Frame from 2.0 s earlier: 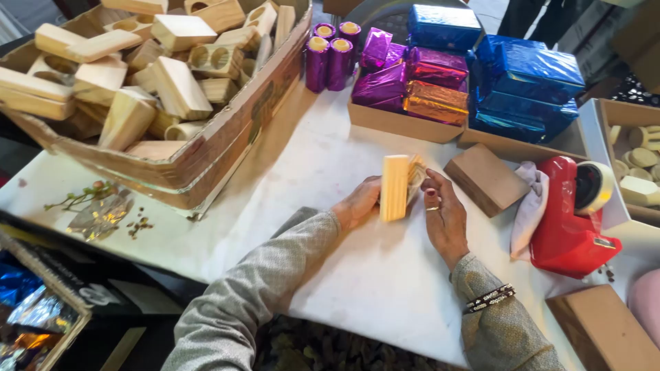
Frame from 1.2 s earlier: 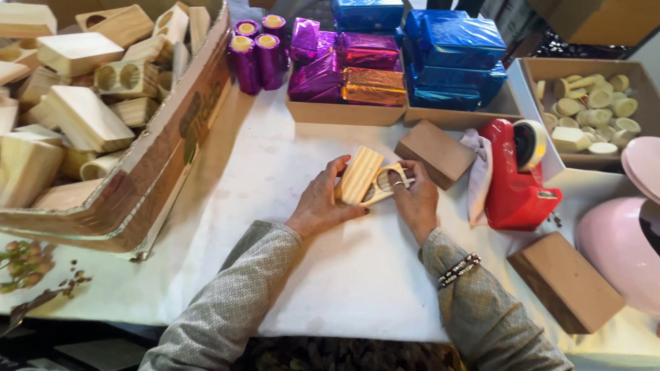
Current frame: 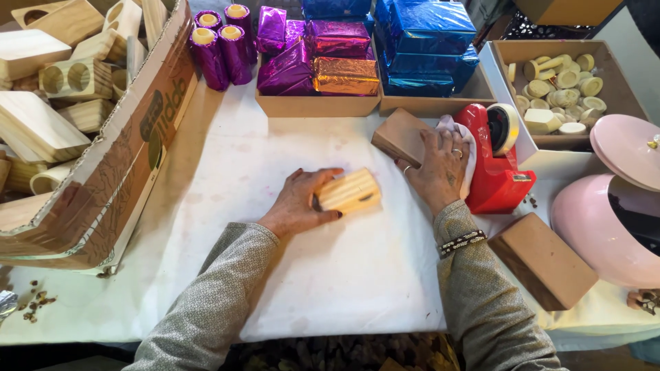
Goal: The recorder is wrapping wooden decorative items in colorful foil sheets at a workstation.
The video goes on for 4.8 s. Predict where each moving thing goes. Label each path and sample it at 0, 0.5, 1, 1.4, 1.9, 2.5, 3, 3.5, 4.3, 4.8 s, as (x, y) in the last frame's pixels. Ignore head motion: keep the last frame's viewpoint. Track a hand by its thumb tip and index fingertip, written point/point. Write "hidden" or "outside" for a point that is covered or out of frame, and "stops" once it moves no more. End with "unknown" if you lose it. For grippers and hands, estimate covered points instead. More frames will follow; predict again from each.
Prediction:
ribbed wooden box with swivel lid: (348, 193) (335, 223) (335, 223) (335, 223) (335, 223) (343, 208) (329, 191) (338, 180) (336, 184) (351, 173)
small brown cardboard box: (404, 138) (361, 163) (337, 177) (237, 136) (213, 133) (208, 137) stops
pale pink cloth: (463, 149) (463, 149) (463, 149) (463, 149) (463, 149) (424, 148) (332, 169) (306, 177) (344, 163) (317, 174)
left hand: (338, 217)/(338, 170) (323, 195)/(318, 148) (324, 203)/(317, 148) (233, 152)/(195, 119) (223, 151)/(185, 123) (334, 227)/(336, 190) (341, 210)/(309, 142) (325, 182)/(322, 176) (341, 202)/(332, 182) (335, 205)/(331, 185)
right hand: (397, 166)/(424, 132) (375, 193)/(374, 154) (364, 191)/(360, 178) (341, 214)/(342, 190) (342, 207)/(343, 183) (428, 160)/(425, 143) (348, 182)/(342, 162) (328, 196)/(319, 168) (349, 169)/(349, 165) (329, 200)/(316, 174)

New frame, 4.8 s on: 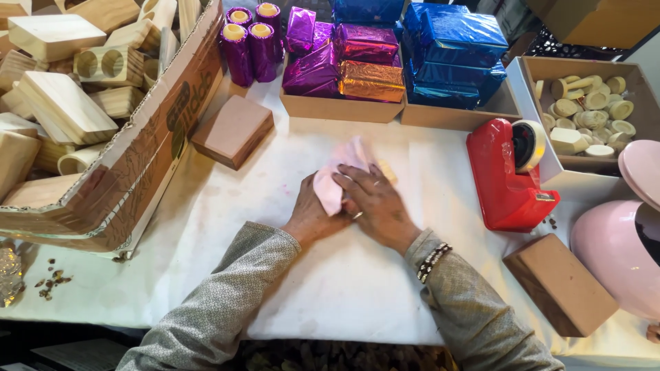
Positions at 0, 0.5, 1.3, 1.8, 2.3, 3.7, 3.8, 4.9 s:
ribbed wooden box with swivel lid: (371, 177) (366, 185) (380, 180) (357, 185) (354, 181) (359, 165) (359, 165) (350, 163)
pale pink cloth: (342, 175) (401, 164) (351, 168) (409, 174) (431, 174) stops
left hand: (350, 208)/(348, 188) (360, 195)/(352, 176) (354, 195)/(349, 179) (338, 171)/(341, 166) (347, 176)/(345, 149) (361, 210)/(358, 209) (363, 211)/(360, 209) (325, 145)/(356, 155)
right hand: (347, 203)/(336, 176) (416, 163)/(411, 138) (356, 200)/(355, 170) (425, 159)/(425, 144) (360, 196)/(368, 162) (332, 249)/(333, 234) (331, 248)/(331, 232) (350, 202)/(345, 191)

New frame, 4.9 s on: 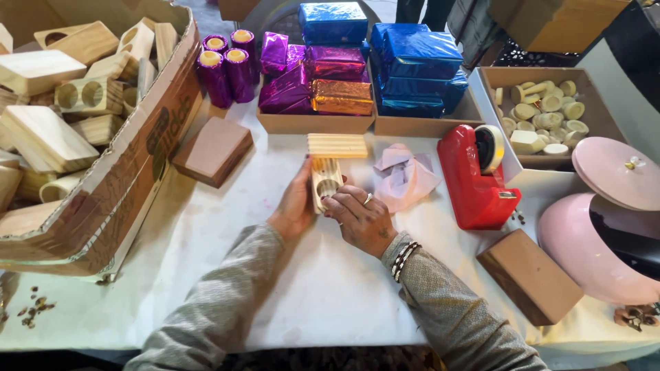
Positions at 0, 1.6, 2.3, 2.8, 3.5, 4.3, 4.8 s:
ribbed wooden box with swivel lid: (330, 172) (354, 185) (359, 184) (364, 181) (361, 181) (355, 180) (352, 177)
small round wooden cap: hidden hidden hidden hidden hidden (548, 89) (415, 136)
left hand: (307, 156)/(337, 165) (338, 171)/(349, 166) (343, 174)/(352, 168) (348, 172)/(358, 165) (347, 172)/(355, 165) (338, 167)/(350, 165) (334, 166)/(343, 163)
right hand: (332, 210)/(326, 199) outside (536, 107)/(536, 104) (520, 123)/(545, 100) (522, 127)/(517, 112) (551, 101)/(557, 83) (407, 145)/(399, 136)

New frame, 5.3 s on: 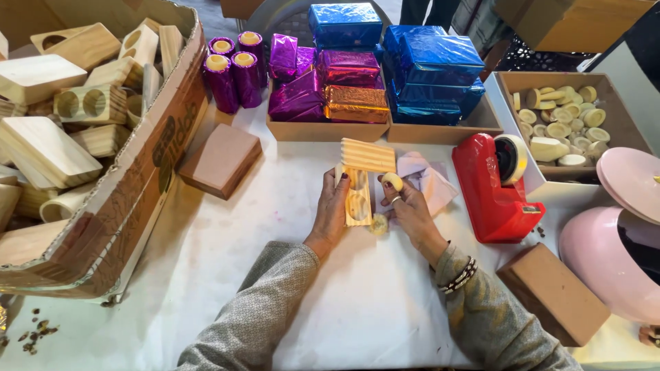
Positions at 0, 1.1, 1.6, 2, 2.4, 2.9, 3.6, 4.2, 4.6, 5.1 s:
ribbed wooden box with swivel lid: (359, 185) (341, 176) (342, 177) (369, 191) (373, 198) (374, 195) (363, 192) (378, 194) (371, 191) (369, 202)
small round wooden cap: (392, 182) (341, 197) (342, 197) (361, 213) (368, 219) (364, 218) hidden hidden hidden hidden
small round wooden cap: (378, 224) (378, 224) (387, 192) (378, 187) (370, 189) (373, 190) hidden hidden hidden hidden
left hand: (344, 176)/(350, 170) (323, 168)/(331, 166) (320, 168)/(323, 157) (349, 176)/(359, 165) (360, 183)/(368, 172) (360, 182)/(369, 168) (374, 194)/(355, 171) (376, 207)/(371, 178) (369, 207)/(363, 172) (359, 188)/(355, 186)
right hand: (386, 187)/(378, 182) (375, 198)/(376, 196) (374, 206)/(374, 190) (373, 197)/(387, 183) (375, 197)/(376, 188) (406, 170)/(411, 154) (389, 189)/(386, 180) (381, 201)/(379, 180) (378, 198)/(380, 178) (407, 177)/(410, 170)

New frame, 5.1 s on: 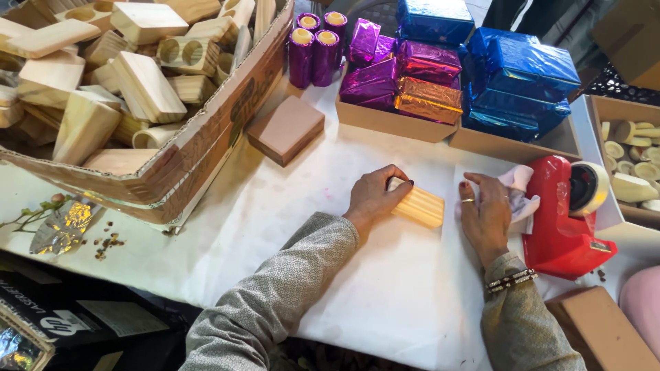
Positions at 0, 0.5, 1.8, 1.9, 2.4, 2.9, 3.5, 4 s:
copper-brown foil sheet: hidden hidden hidden hidden outside outside (76, 288) (91, 283)
left hand: (410, 186)/(406, 183) (407, 185)/(402, 182) outside outside outside outside outside (54, 301)/outside
right hand: (462, 184)/(467, 178) (451, 191)/(440, 189) (446, 185)/(448, 190) stops

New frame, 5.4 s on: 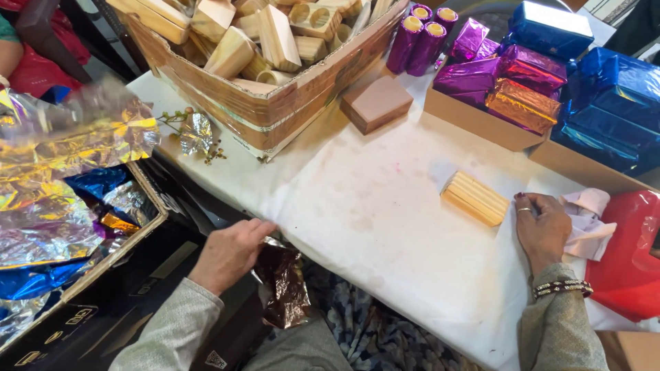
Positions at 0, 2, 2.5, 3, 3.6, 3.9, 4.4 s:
ribbed wooden box with swivel lid: (475, 199) (475, 199) (475, 199) (475, 199) (490, 209) (497, 215) (527, 198)
copper-brown foil sheet: (282, 282) (419, 211) (418, 210) (419, 210) (435, 209) (432, 183) (427, 204)
right hand: (521, 197)/(522, 200) (424, 245)/(428, 217) (425, 243)/(429, 217) (428, 244)/(432, 217) (490, 210)/(494, 194) (502, 211)/(519, 191) (521, 207)/(552, 191)

